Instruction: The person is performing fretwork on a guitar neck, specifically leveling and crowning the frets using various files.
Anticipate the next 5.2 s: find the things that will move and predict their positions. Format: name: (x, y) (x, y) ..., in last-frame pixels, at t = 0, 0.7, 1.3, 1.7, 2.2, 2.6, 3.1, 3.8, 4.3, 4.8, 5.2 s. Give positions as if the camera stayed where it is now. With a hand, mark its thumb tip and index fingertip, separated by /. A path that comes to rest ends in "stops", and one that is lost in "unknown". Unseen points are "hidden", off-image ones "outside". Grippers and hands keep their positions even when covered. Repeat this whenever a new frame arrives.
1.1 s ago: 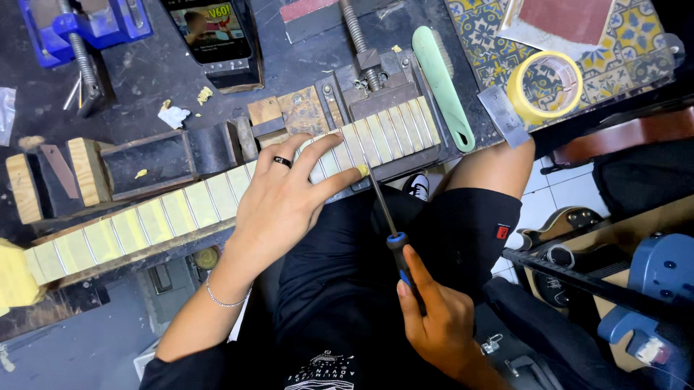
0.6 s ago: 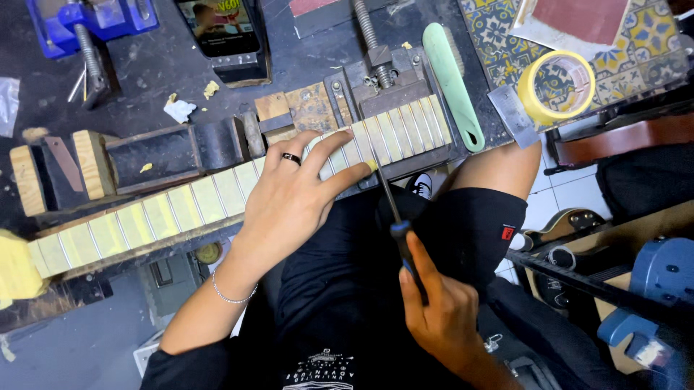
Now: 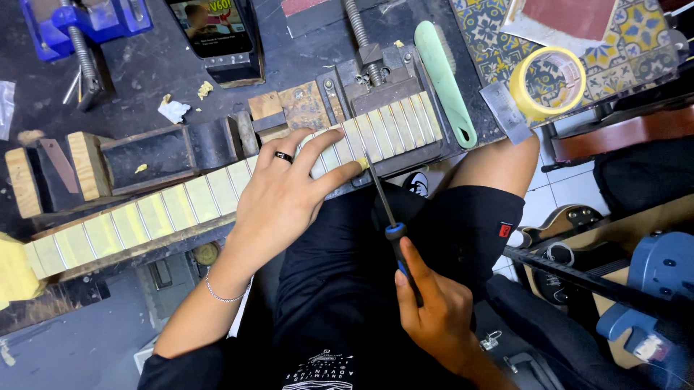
metal file with blue and black handle: (393, 222) (380, 197) (380, 183) (345, 218) (341, 235) (352, 239) (364, 240) (356, 233) (359, 242) (354, 242) (350, 244)
left hand: (316, 174)/(354, 161) (325, 178)/(351, 160) (345, 184)/(338, 143) (323, 178)/(333, 192) (257, 153)/(281, 137) (264, 158)/(284, 139) (258, 150)/(286, 140) (333, 216)/(348, 194) (304, 195)/(299, 171) (304, 193)/(295, 161) (329, 223)/(322, 181)
right hand: (402, 274)/(407, 244) (389, 248)/(395, 216) (392, 249)/(400, 205) (366, 278)/(367, 232) (370, 289)/(369, 252) (378, 290)/(377, 254) (389, 293)/(389, 255) (378, 284)/(381, 249) (386, 292)/(384, 257) stops

